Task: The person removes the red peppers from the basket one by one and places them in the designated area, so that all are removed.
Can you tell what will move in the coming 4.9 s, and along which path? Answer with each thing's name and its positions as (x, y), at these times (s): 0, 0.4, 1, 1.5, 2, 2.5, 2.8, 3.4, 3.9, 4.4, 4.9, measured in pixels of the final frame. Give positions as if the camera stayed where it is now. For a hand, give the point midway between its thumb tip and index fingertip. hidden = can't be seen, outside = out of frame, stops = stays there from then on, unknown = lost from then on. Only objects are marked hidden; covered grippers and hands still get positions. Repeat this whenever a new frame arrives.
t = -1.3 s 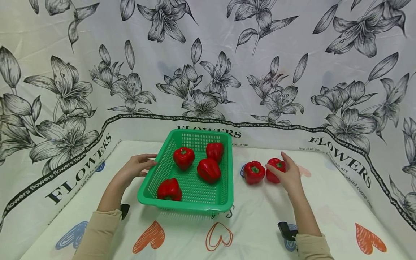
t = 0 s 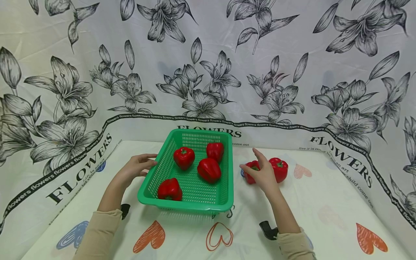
right hand: (245, 157) (235, 157) (217, 161) (203, 165) (187, 174) (173, 186) (171, 187) (167, 189) (163, 192) (167, 191) (168, 188)

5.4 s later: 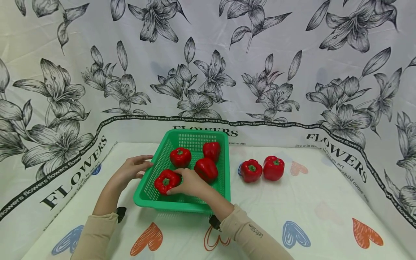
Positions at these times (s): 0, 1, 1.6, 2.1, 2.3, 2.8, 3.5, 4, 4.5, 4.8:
red bell pepper: (167, 182) (188, 168) (212, 155) (235, 149) (243, 148) (264, 148) (285, 150) (296, 156) (298, 164) (298, 169)
right hand: (164, 183) (186, 169) (211, 157) (234, 151) (244, 150) (265, 149) (286, 151) (297, 157) (301, 166) (301, 170)

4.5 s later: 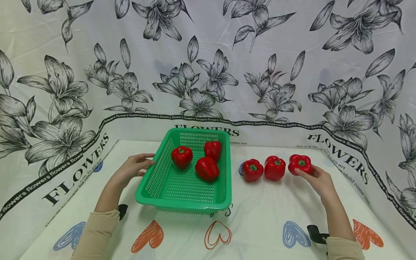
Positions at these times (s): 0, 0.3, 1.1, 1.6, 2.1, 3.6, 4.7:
right hand: (303, 167) (302, 170) (303, 171) (304, 170) (306, 169) (262, 148) (215, 154)

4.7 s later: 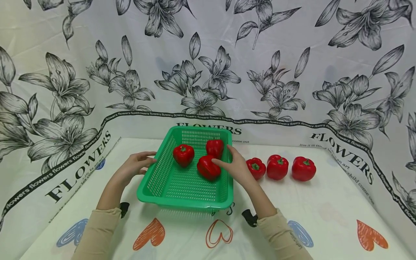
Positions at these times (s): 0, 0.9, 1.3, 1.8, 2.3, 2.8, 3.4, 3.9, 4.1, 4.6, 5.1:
red bell pepper: (209, 168) (209, 168) (209, 168) (208, 167) (208, 167) (207, 166) (207, 167) (204, 165) (203, 164) (204, 160) (213, 158)
right hand: (217, 152) (208, 151) (204, 153) (203, 157) (202, 161) (201, 165) (202, 167) (200, 164) (200, 161) (203, 156) (213, 155)

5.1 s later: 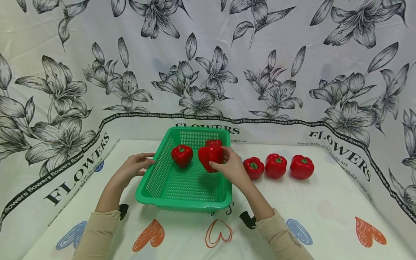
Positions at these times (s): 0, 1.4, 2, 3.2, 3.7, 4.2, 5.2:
red bell pepper: (211, 158) (247, 164) (249, 176) (251, 184) (257, 186) stops
right hand: (211, 155) (251, 163) (254, 175) (256, 184) (261, 187) (262, 187) (258, 167)

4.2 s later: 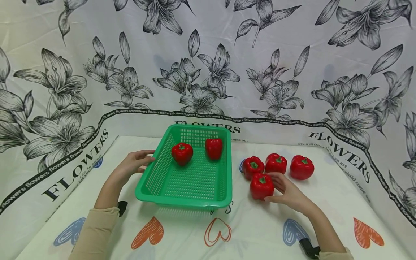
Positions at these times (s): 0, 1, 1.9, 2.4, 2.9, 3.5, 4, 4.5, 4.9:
right hand: (263, 186) (259, 167) (244, 156) (234, 148) (225, 138) (217, 124) (214, 117) (208, 110) (199, 110)

